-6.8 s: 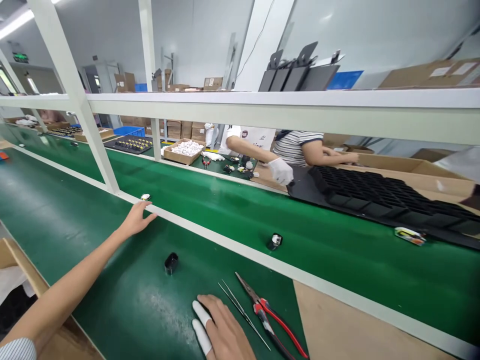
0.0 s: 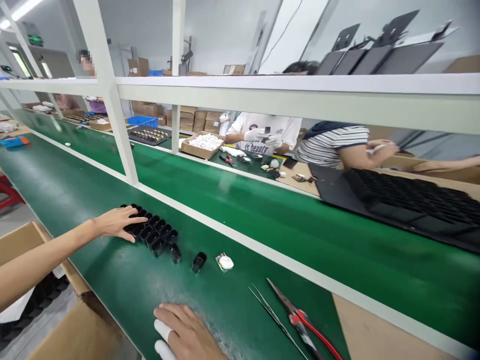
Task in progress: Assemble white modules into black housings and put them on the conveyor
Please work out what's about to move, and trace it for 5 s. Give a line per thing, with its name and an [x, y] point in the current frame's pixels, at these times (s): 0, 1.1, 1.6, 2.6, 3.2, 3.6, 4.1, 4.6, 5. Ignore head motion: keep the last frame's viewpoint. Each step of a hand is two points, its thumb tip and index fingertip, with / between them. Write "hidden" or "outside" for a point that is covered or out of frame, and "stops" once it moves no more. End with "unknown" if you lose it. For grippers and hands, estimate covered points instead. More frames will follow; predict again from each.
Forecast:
white circuit module: [224, 262] [228, 282] [237, 299] [247, 300] [246, 298] [245, 297] [245, 300] [238, 297] [233, 300]
black plastic housing: [199, 262] hidden [220, 273] [226, 289] [226, 291] [227, 291] [227, 292] [226, 294] [224, 301]
left hand: [135, 240]/[147, 219] [205, 282]/[225, 261] [227, 286]/[237, 261] [230, 299]/[240, 268] [230, 301]/[239, 267] [232, 302]/[239, 265] [233, 305]/[239, 266] [234, 308]/[241, 273] [225, 306]/[241, 271]
right hand: [158, 340]/[160, 336] [238, 289]/[228, 270] [253, 314]/[244, 286] [259, 315]/[266, 292] [259, 314]/[264, 285] [261, 317]/[265, 288] [266, 324]/[266, 292] [251, 320]/[245, 307] [249, 315]/[243, 294]

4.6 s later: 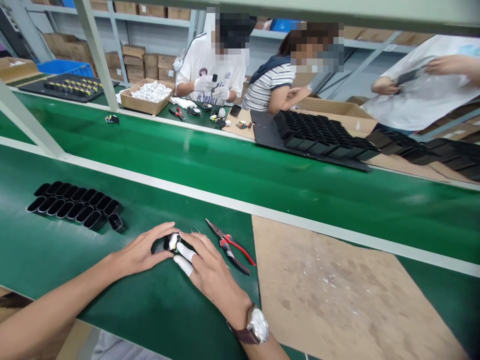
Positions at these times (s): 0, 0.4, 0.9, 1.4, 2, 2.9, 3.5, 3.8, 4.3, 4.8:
white circuit module: [174, 242] [169, 246] stops
black plastic housing: [168, 242] [165, 249] [156, 249] [158, 249] [166, 247] stops
metal tweezers: [197, 232] [197, 232] [197, 232] [197, 232] [196, 241] [184, 246] [180, 245] stops
right hand: [180, 257]/[175, 249] [180, 253]/[173, 239] [179, 255]/[167, 246] [177, 254]/[167, 241] [206, 249]/[197, 238] [198, 254]/[189, 256] [191, 252]/[180, 249] [193, 252]/[189, 263] [191, 250]/[187, 259] [193, 250]/[188, 256]

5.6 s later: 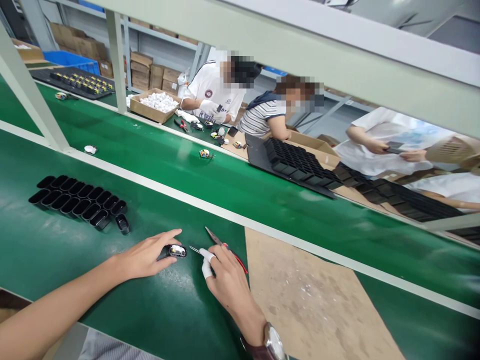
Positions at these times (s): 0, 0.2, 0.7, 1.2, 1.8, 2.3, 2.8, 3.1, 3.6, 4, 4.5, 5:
white circuit module: [178, 250] [178, 250] [184, 248] [207, 248] [272, 247] [216, 178] [226, 191] stops
black plastic housing: [175, 251] [176, 251] [182, 250] [211, 246] [267, 248] [215, 180] [224, 193] stops
white circuit module: [90, 150] [90, 150] [90, 150] [90, 150] [90, 150] [90, 150] [167, 168] [212, 268] [193, 281] [192, 278] [192, 264] [181, 256]
black plastic housing: [122, 224] [122, 224] [122, 224] [122, 224] [122, 224] [122, 224] [122, 224] [122, 224] [120, 223] [160, 234] [161, 234] [162, 237]
metal tweezers: [197, 251] [195, 253] [193, 253] [193, 250] [197, 244] [197, 241] [202, 240] [203, 243] [204, 248] stops
left hand: [173, 258]/[182, 231] [172, 260]/[178, 241] [175, 251]/[175, 254] [176, 228]/[169, 231] [176, 217]/[176, 211] [166, 174]/[160, 162] [155, 172]/[155, 162] [170, 251]/[189, 230] [128, 232]/[123, 229] [161, 244]/[160, 247] [161, 244]/[173, 223] [161, 247]/[173, 221]
right hand: [210, 258]/[201, 253] [203, 259]/[196, 251] [189, 260]/[188, 244] [204, 257]/[197, 251] [211, 259]/[201, 251] [208, 257]/[201, 250] [211, 252]/[203, 242] [196, 257]/[196, 243] [176, 261]/[171, 252] [178, 260]/[176, 241] [182, 270]/[176, 244] [184, 264]/[178, 244]

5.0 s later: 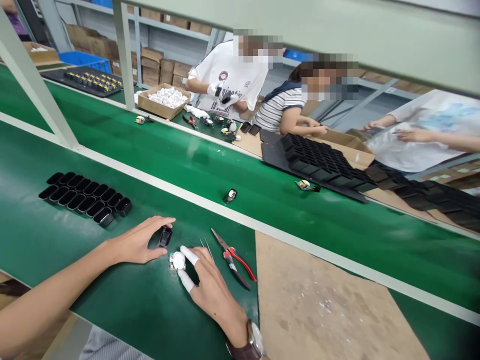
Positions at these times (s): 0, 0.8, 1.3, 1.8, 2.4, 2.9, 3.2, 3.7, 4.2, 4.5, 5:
white circuit module: [178, 261] [183, 253] [185, 252] [186, 252] [183, 253] [176, 246] [176, 245] [182, 251] [183, 254] stops
black plastic housing: [164, 237] [171, 247] [171, 247] [171, 248] [170, 251] [172, 246] [172, 246] [173, 251] stops
metal tweezers: [209, 253] [209, 253] [209, 253] [209, 253] [209, 253] [203, 251] [200, 249] [190, 250] stops
left hand: [163, 247]/[175, 221] [169, 253]/[183, 226] [169, 253]/[184, 228] [169, 254]/[185, 230] [171, 258]/[185, 235] [171, 257]/[179, 223] [172, 259]/[179, 224] [175, 264]/[182, 228] stops
right hand: [186, 267]/[179, 246] [190, 264]/[190, 243] [190, 264]/[189, 243] [191, 264]/[188, 242] [187, 267]/[182, 258] [194, 257]/[198, 241] [210, 257]/[204, 253] [203, 263]/[193, 256] [201, 262]/[193, 265] [202, 265]/[195, 273] [206, 265]/[200, 272]

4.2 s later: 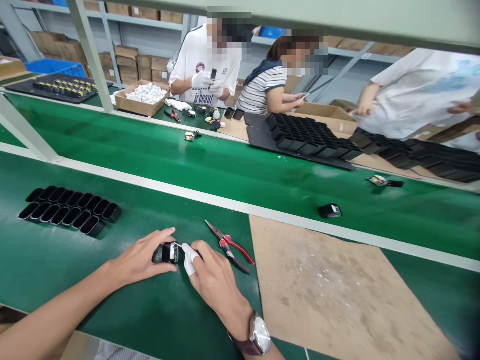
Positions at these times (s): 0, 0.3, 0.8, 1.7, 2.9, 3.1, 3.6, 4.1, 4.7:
metal tweezers: [181, 247] [182, 249] [186, 248] [184, 254] [186, 254] [186, 254] [185, 253] [179, 253] [192, 244]
left hand: [172, 267]/[175, 229] [171, 265]/[174, 228] [170, 264]/[174, 228] [170, 266]/[176, 228] [170, 267]/[178, 229] [170, 268]/[179, 230] [166, 264]/[180, 228] [164, 263]/[182, 232] [166, 263]/[180, 245]
right hand: [195, 257]/[188, 261] [196, 260]/[190, 268] [200, 258]/[195, 266] [194, 263]/[193, 276] [197, 265]/[195, 278] [199, 266]/[194, 277] [197, 262]/[195, 273] [192, 259]/[191, 269] [206, 248]/[198, 246]

